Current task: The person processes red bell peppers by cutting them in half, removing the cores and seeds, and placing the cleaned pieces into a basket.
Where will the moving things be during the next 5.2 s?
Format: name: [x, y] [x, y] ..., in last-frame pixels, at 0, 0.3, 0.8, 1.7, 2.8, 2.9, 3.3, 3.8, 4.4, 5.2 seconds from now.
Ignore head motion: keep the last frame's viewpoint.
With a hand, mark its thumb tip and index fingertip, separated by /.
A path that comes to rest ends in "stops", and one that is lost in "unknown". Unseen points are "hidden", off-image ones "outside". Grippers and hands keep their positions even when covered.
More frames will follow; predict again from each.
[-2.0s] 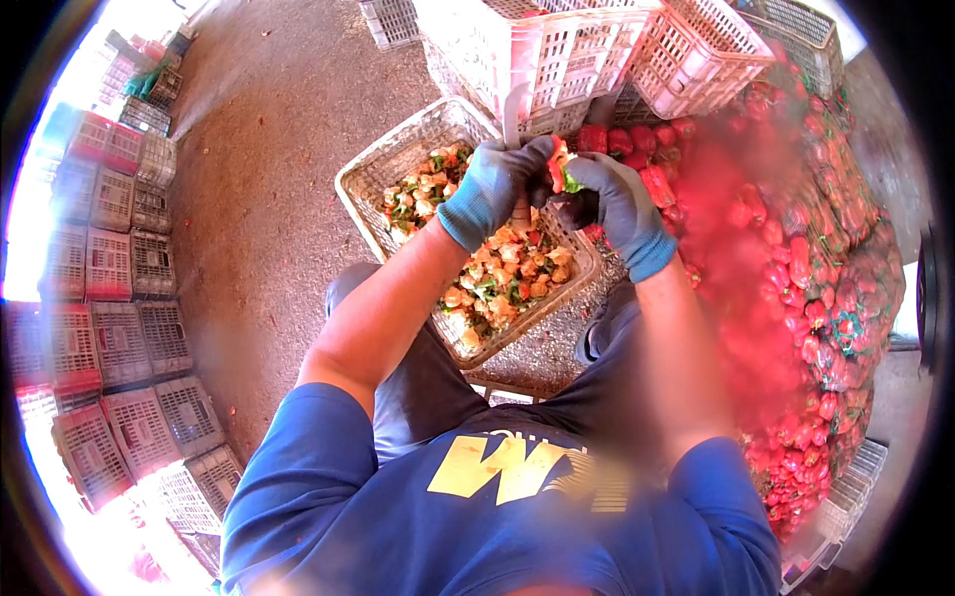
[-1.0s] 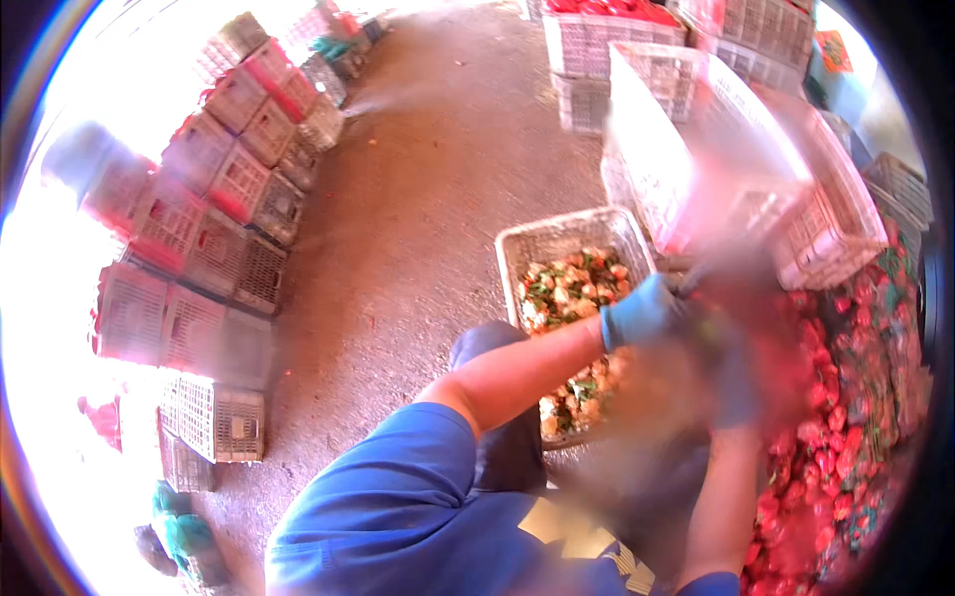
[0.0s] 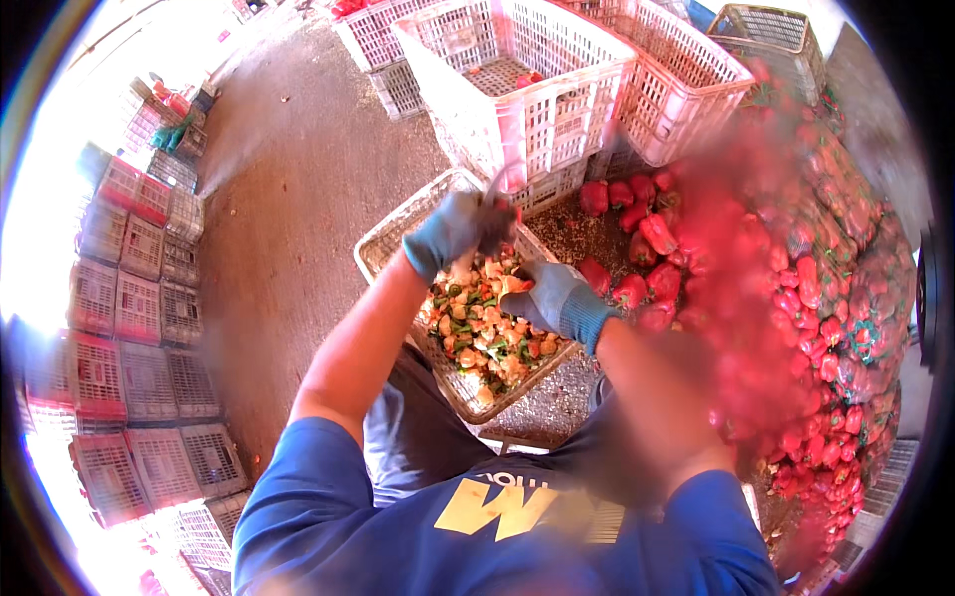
curved knife with wooden handle: [489, 201] [453, 117] [453, 193] [503, 231] [493, 249] [495, 249] [490, 236] [436, 234] [485, 242] [485, 231]
long red bell pepper: [592, 276] [592, 276] [592, 276] [592, 276] [613, 264] [612, 266] [544, 270] [492, 219] [536, 229] [531, 235]
left hand: [509, 198]/[511, 209] [479, 102]/[494, 100] [475, 208]/[483, 206] [522, 244]/[522, 243] [515, 259]/[512, 250] [520, 261]/[520, 250] [523, 256]/[518, 224] [454, 216]/[473, 221] [498, 230]/[521, 258] [511, 246]/[513, 236]
right hand: [503, 308]/[523, 266] [518, 275]/[522, 259] [603, 200]/[602, 207] [618, 303]/[621, 297] [618, 255]/[612, 261] [622, 258]/[611, 257] [537, 249]/[528, 262] [499, 227]/[502, 194] [535, 239]/[538, 193] [522, 260]/[536, 195]

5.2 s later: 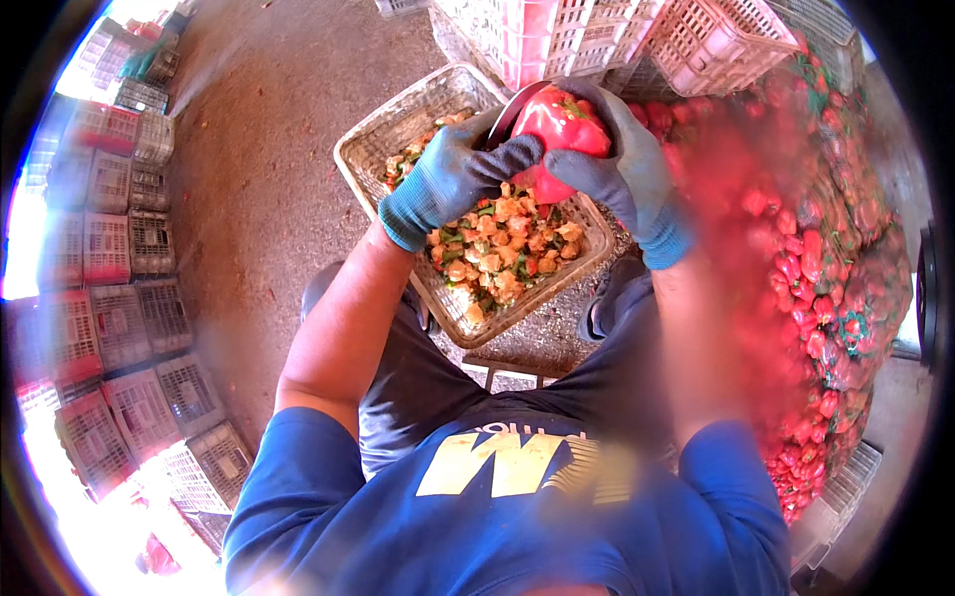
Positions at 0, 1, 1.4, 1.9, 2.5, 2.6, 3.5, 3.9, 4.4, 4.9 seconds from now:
curved knife with wooden handle: [503, 122] [510, 134] [525, 149] [518, 146] [479, 128] [498, 136] [417, 132] [439, 147] outside [475, 140]
long red bell pepper: [560, 134] [553, 122] [566, 121] [567, 129] [570, 131] [549, 142] [558, 189] [559, 206] [563, 186] [553, 135]
left hand: [538, 143]/[535, 133] [528, 158]/[519, 161] [539, 174]/[528, 180] [537, 174]/[535, 171] [524, 140]/[523, 133] [552, 151]/[549, 108] [458, 148]/[482, 166] [469, 176]/[481, 138] outside [512, 130]/[533, 161]
right hand: [554, 161]/[570, 89] [535, 142]/[571, 88] [574, 116]/[592, 91] [599, 111]/[567, 121] [597, 109]/[583, 110] [573, 125]/[564, 125] [604, 191]/[583, 200] [580, 238]/[570, 208] [551, 200]/[556, 144] [558, 160]/[560, 87]

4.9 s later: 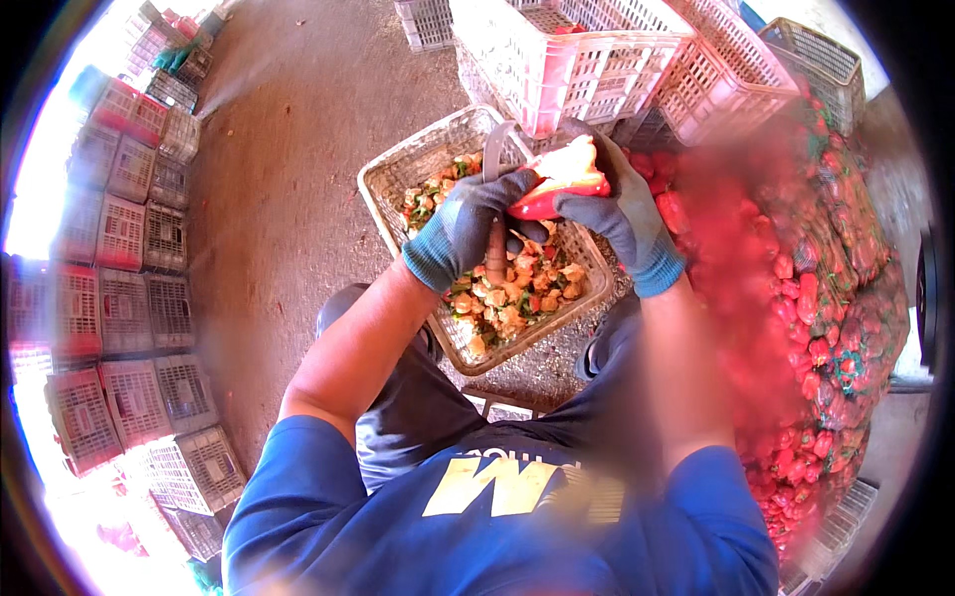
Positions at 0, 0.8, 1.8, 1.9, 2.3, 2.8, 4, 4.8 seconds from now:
curved knife with wooden handle: [492, 179] [526, 176] [500, 163] [497, 157] [449, 150] [435, 150] [519, 162] [503, 166]
long red bell pepper: [561, 179] [555, 168] [543, 185] [543, 188] [537, 173] [607, 179] [566, 190] [560, 185]
left hand: [525, 172]/[543, 202] [538, 179]/[530, 153] [517, 174]/[516, 162] [518, 174]/[519, 165] [485, 147]/[498, 154] [466, 144]/[482, 158] [545, 184]/[555, 160] [541, 175]/[547, 178]
right hand: [564, 201]/[570, 136] [540, 179]/[564, 153] [542, 180]/[579, 173] [550, 180]/[579, 175] [594, 156]/[566, 171] [627, 148]/[572, 167] [585, 154]/[569, 185] [563, 178]/[551, 179]

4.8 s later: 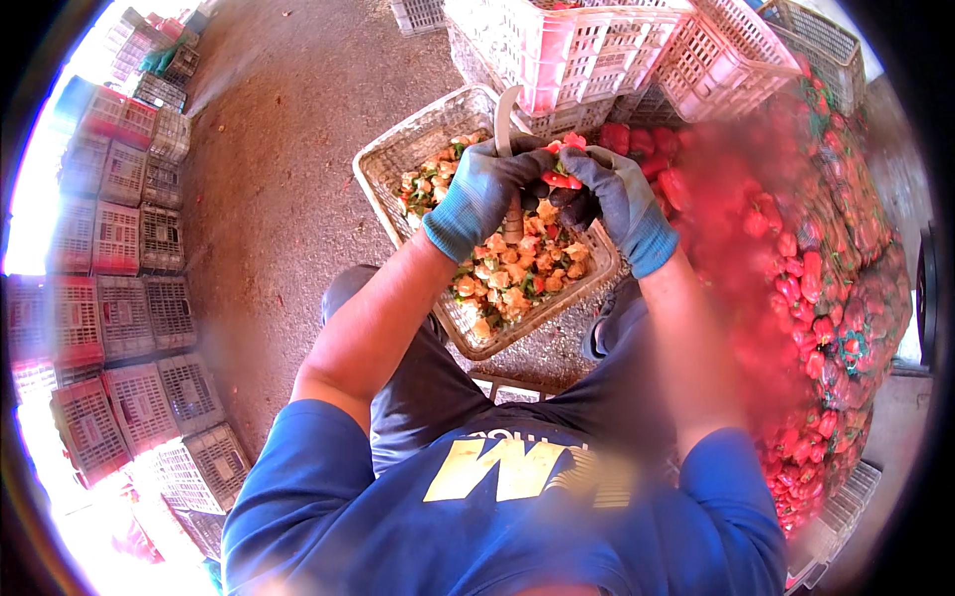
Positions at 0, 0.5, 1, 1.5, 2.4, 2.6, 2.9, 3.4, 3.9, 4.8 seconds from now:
curved knife with wooden handle: [504, 145] [511, 150] [490, 137] [509, 127] [483, 136] [492, 133] [506, 127] [501, 138] [501, 130] [505, 144]
long red bell pepper: [564, 162] [572, 170] [579, 148] [562, 166] [572, 163] [577, 150] [561, 170] [552, 182] [569, 147] [562, 158]
left hand: [544, 153]/[549, 155] [549, 154]/[559, 158] [533, 134]/[547, 137] [549, 148]/[547, 152] [519, 125]/[533, 137] [538, 136]/[540, 148] [557, 137]/[554, 139] [543, 148]/[547, 161] [546, 138]/[547, 149] [546, 149]/[552, 156]
right hand: [568, 155]/[554, 157] [586, 158]/[559, 165] [598, 138]/[570, 140] [576, 140]/[561, 152] [589, 141]/[553, 151] [599, 135]/[567, 131] [574, 148]/[563, 145] [564, 166]/[556, 164] [592, 139]/[574, 137] [590, 144]/[571, 153]

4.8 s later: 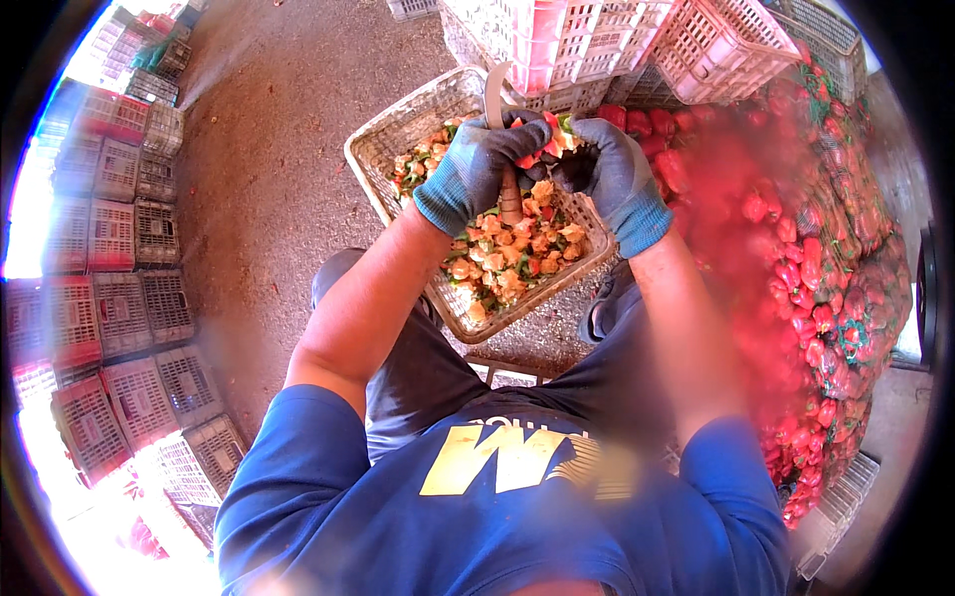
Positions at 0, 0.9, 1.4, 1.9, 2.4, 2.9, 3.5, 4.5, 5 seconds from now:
curved knife with wooden handle: [495, 122] [492, 110] [487, 113] outside [465, 109] [410, 179] [431, 158] [445, 144] [461, 146]
left hand: [538, 126]/[544, 134] [545, 119]/[545, 124] [535, 117]/[547, 119] outside [487, 133]/[491, 126] [409, 212]/[411, 202] [438, 174]/[433, 175] [454, 164]/[445, 166] [474, 164]/[461, 162]
right hand: [583, 121]/[564, 131] [571, 124]/[564, 125] [584, 115]/[555, 123] [558, 133]/[547, 135] [560, 138]/[562, 137] [711, 120]/[691, 112] [657, 317]/[660, 322] [646, 248]/[681, 248] [652, 256]/[668, 263]

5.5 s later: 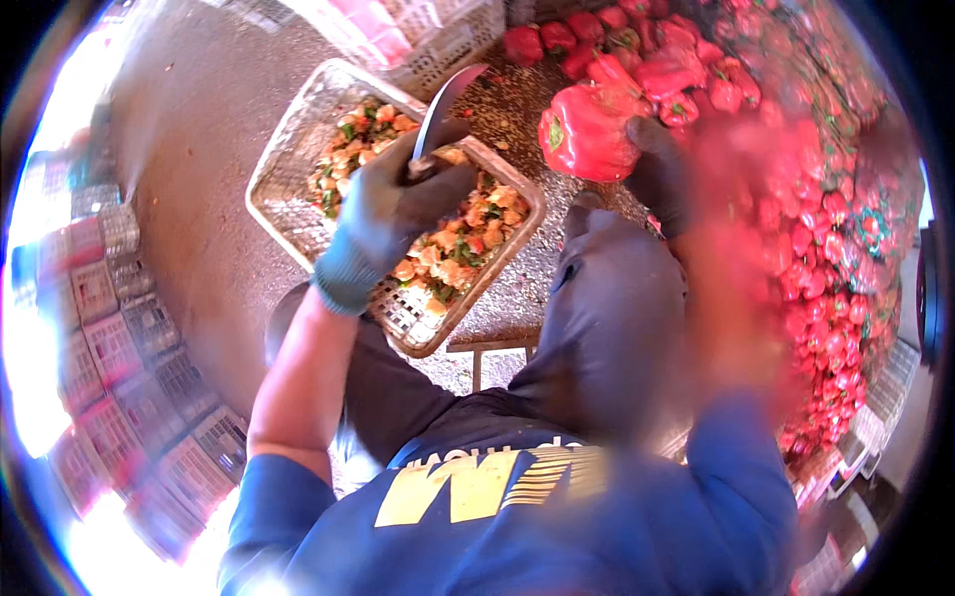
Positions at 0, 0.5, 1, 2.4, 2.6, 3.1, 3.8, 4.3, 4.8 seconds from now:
curved knife with wooden handle: [430, 127] [287, 133] [297, 134] [320, 159] [318, 143] [351, 165] [355, 187] [382, 178] [388, 160]
plump red bell pepper: [592, 131] [319, 179] [333, 221] [313, 261] [318, 217] [322, 177] [311, 190] [299, 222] [318, 203]
left hand: [463, 165]/[457, 138] [311, 130]/[347, 98] [332, 158]/[349, 116] [350, 189]/[372, 166] [337, 168]/[366, 147] [355, 187]/[381, 166] [390, 221]/[417, 206] [421, 220]/[436, 215] [431, 212]/[431, 221]
right hand: [636, 123]/[587, 100] [421, 152]/[428, 83] [398, 185]/[402, 128] [370, 238]/[359, 113] [368, 202]/[388, 74] [379, 170]/[423, 35] [390, 187]/[407, 41] [375, 194]/[402, 48] [407, 137]/[391, 70]

